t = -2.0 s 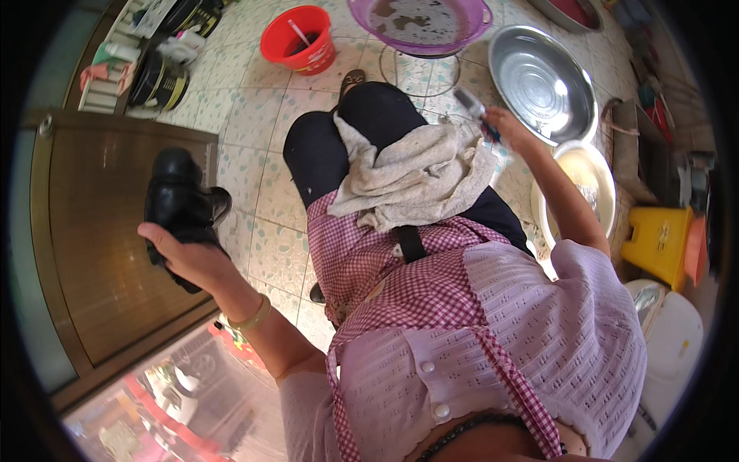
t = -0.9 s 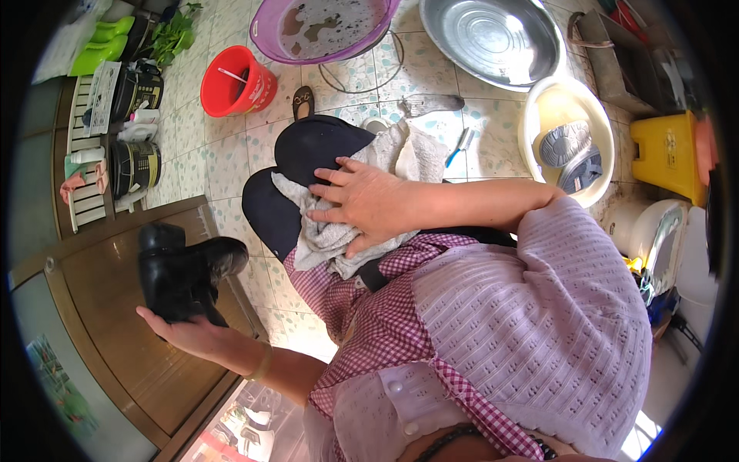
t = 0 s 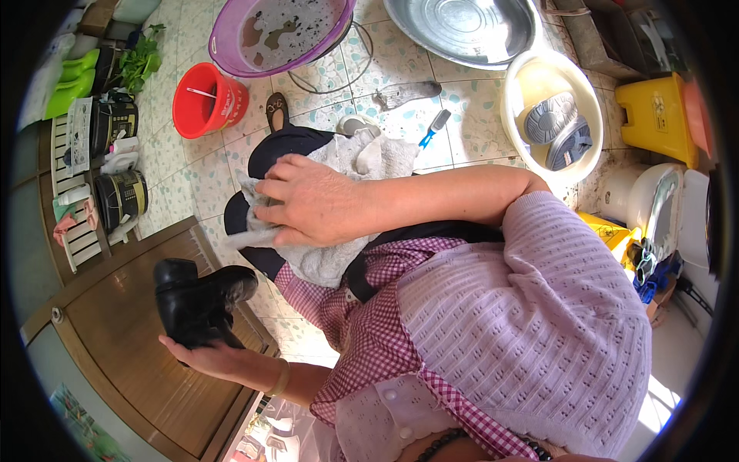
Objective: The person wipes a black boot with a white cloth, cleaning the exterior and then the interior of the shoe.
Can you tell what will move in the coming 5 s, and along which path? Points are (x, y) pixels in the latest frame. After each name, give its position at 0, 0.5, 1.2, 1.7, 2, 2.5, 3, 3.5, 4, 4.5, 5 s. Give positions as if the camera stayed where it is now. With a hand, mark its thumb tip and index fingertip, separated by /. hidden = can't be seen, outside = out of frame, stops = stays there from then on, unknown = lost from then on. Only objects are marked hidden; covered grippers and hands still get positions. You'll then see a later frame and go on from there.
black leather ankle boot: (199, 304) (198, 307) (204, 308) (208, 311) (210, 317) (207, 320) (206, 316) (205, 315) (203, 327) (202, 335) (215, 339)
white cloth: (335, 208) (329, 205) (320, 228) (311, 197) (331, 198) (303, 194) (292, 170) (297, 159) (242, 136) (212, 239) (224, 265)
left hand: (159, 337)/(168, 309) (159, 339)/(168, 309) (167, 338)/(174, 313) (174, 348)/(181, 318) (179, 353)/(183, 324) (182, 358)/(183, 325) (191, 346)/(188, 320) (189, 350)/(184, 325) (189, 360)/(184, 339) (196, 365)/(185, 335) (198, 365)/(181, 319)
right hand: (284, 243)/(259, 216) (290, 237)/(258, 232) (274, 224)/(265, 209) (259, 142)/(262, 155) (286, 197)/(275, 173) (215, 162)/(219, 157) (235, 162)/(230, 149) (270, 166)/(231, 121) (155, 140)/(173, 104) (168, 296)/(149, 267) (178, 338)/(155, 307)

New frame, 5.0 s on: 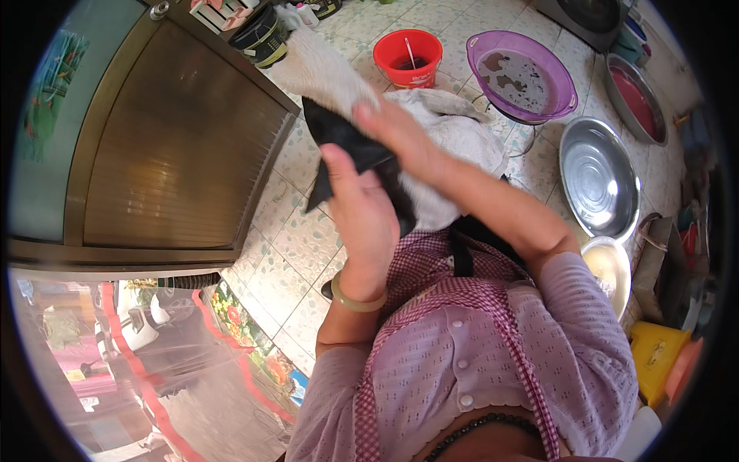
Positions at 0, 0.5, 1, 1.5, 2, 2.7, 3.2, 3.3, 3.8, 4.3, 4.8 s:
black leather ankle boot: (352, 156) (352, 173) (327, 132) (322, 172) (383, 109) (388, 206) (368, 228) (340, 230) (318, 223) (328, 221) (319, 229)
white cloth: (427, 133) (401, 129) (412, 131) (389, 129) (461, 144) (463, 161) (472, 185) (469, 173) (427, 159) (482, 158) (471, 177)
left hand: (314, 148)/(336, 114) (292, 141)/(319, 112) (267, 159)/(305, 116) (383, 150)/(365, 121) (443, 134)/(440, 121) (429, 249)/(445, 228) (375, 249)/(371, 234) (333, 247)/(329, 232) (319, 239)/(308, 226) (336, 235)/(326, 229) (320, 238)/(311, 230)
right hand: (354, 109)/(328, 83) (326, 118)/(315, 85) (373, 88)/(348, 60) (369, 167)/(343, 117) (455, 88)/(435, 71) (447, 208)/(434, 188) (444, 155)/(447, 142) (423, 186)/(426, 159) (370, 125)/(349, 106) (457, 140)/(445, 119) (412, 165)/(412, 152)

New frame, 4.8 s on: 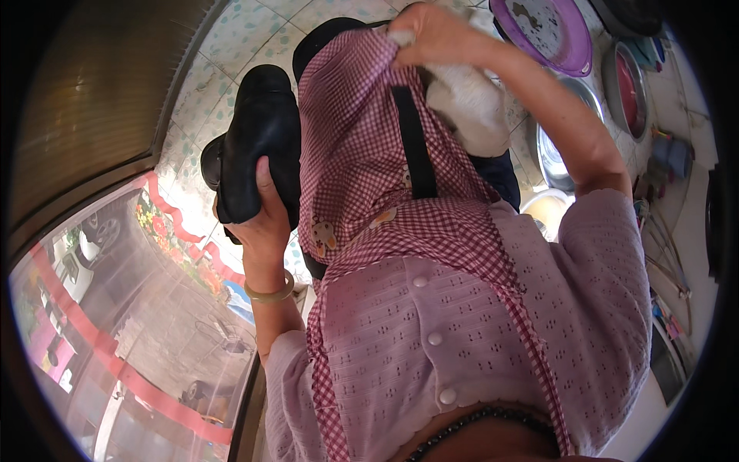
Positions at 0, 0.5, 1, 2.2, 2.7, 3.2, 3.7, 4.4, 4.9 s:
black leather ankle boot: (260, 141) (263, 120) (279, 121) (321, 94) (334, 114) (320, 115) (343, 169) (388, 162) (388, 162)
white cloth: (464, 98) (494, 83) (495, 128) (426, 142) (435, 146) (418, 132) (402, 99) (368, 86) (377, 77)
left hand: (261, 154)/(248, 142) (258, 133)/(245, 118) (279, 145)/(265, 130) (324, 135)/(362, 119) (330, 130)/(376, 131) (321, 127)/(375, 107) (376, 143)/(367, 126) (414, 152)/(408, 127) (401, 162)/(397, 130)
right hand: (393, 64)/(394, 47) (469, 18)/outside (466, 87)/(449, 53) (374, 166)/(369, 133) (417, 173)/(412, 150) (388, 115)/(381, 85) (315, 73)/(301, 51) (310, 30)/(293, 20) (299, 25)/(297, 11)

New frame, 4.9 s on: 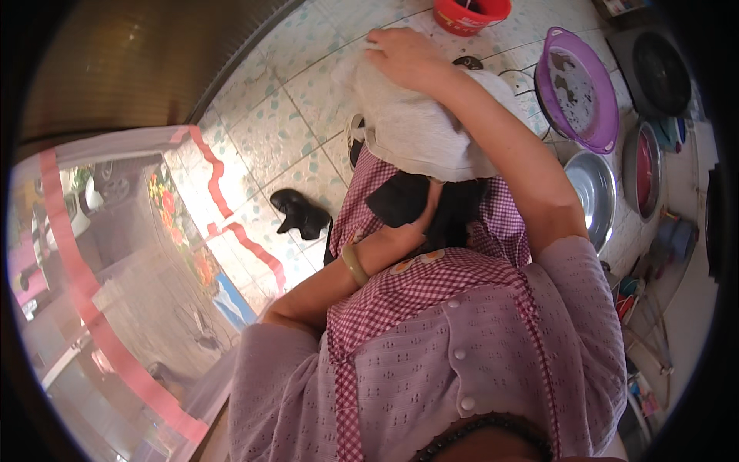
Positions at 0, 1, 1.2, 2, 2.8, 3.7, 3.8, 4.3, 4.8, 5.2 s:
black leather ankle boot: (421, 202) (412, 150) (412, 190) (419, 161) (405, 155) (423, 141) (423, 142) (432, 142) (454, 147) (469, 140)
white cloth: (427, 121) (511, 81) (484, 115) (469, 83) (517, 167) (512, 175) (511, 177) (510, 180) (522, 190) (520, 207)
left hand: (433, 205)/(437, 175) (425, 170)/(420, 160) (436, 182)/(424, 161) (438, 174)/(425, 160) (423, 237)/(424, 197) (430, 183)/(434, 150) (429, 183)/(434, 152) (433, 181)/(439, 151) (457, 185)/(468, 161) (457, 198)/(463, 192)
right hand: (370, 54)/(370, 40) (526, 26)/(526, 8) (407, 128)/(391, 103) (390, 68)/(371, 49) (446, 182)/(444, 146) (469, 169)/(469, 167) (468, 174)/(468, 171) (473, 177)/(474, 181) (466, 229)/(473, 228) (502, 204)/(505, 210)

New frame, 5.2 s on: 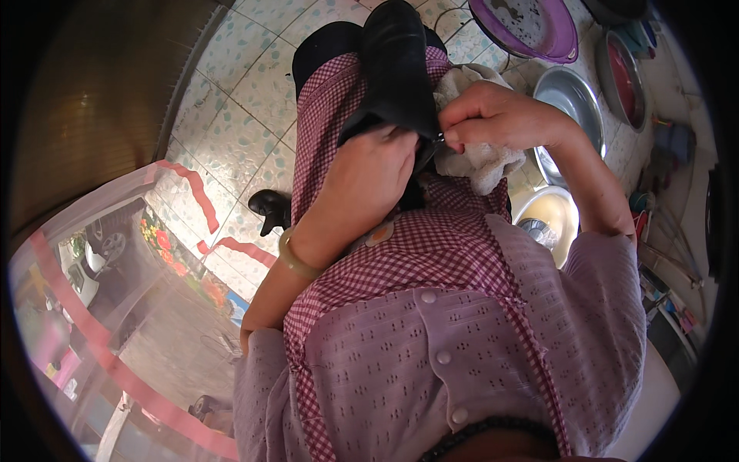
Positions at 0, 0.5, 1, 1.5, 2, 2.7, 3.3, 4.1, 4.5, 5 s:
black leather ankle boot: (395, 83) (411, 90) (436, 92) (436, 80) (391, 65) (354, 33) (299, 43) (278, 56) (287, 68) (342, 118)
white cloth: (476, 139) (496, 150) (498, 161) (516, 153) (521, 141) (494, 148) (511, 53) (440, 75) (455, 61) (407, 64)
left hand: (404, 148)/(409, 140) (379, 114)/(369, 106) (399, 110)/(411, 90) (378, 50)/(404, 69) (346, 23)/(404, 31) (271, 17)/(310, 9) (219, 36)/(266, 10) (199, 59)/(249, 31) (207, 54)/(263, 30) (289, 72)/(336, 77)
right hand: (451, 140)/(461, 147) (475, 132)/(477, 141) (476, 113)/(461, 103) (503, 94)/(470, 80) (517, 94)/(480, 78) (415, 144)/(394, 134) (539, 35)/(526, 13) (452, 62)/(432, 37) (475, 41)/(456, 16) (382, 119)/(355, 96)

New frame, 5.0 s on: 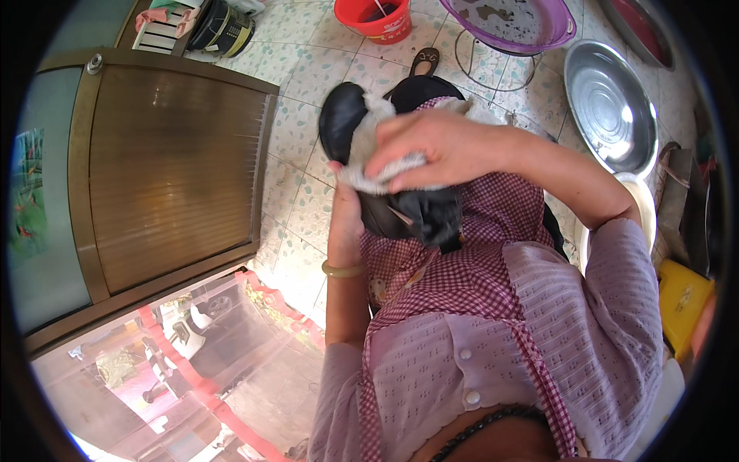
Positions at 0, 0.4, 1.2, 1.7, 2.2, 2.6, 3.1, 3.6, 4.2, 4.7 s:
black leather ankle boot: (387, 185) (407, 182) (442, 186) (432, 188) (442, 211) (408, 190) (390, 191) (360, 188) (358, 177) (363, 173)
white cloth: (404, 136) (396, 127) (388, 123) (380, 127) (385, 127) (377, 121) (384, 116) (416, 113) (439, 125) (440, 132)
left hand: (331, 161)/(374, 150) (370, 168)/(389, 157) (420, 169)/(410, 147) (412, 179)/(399, 154) (412, 182)/(399, 163) (386, 188)/(383, 167) (351, 192)/(382, 169) (334, 181)/(368, 165) (277, 215)/(296, 186) (319, 202)/(306, 207)
right hand: (399, 189)/(374, 177) (366, 121)/(357, 112) (381, 135)/(375, 129) (372, 140)/(371, 127) (373, 181)/(373, 175) (353, 115)/(343, 107) (354, 97)/(343, 90) (370, 93)/(356, 80) (388, 96)/(393, 89) (394, 99)/(396, 94)

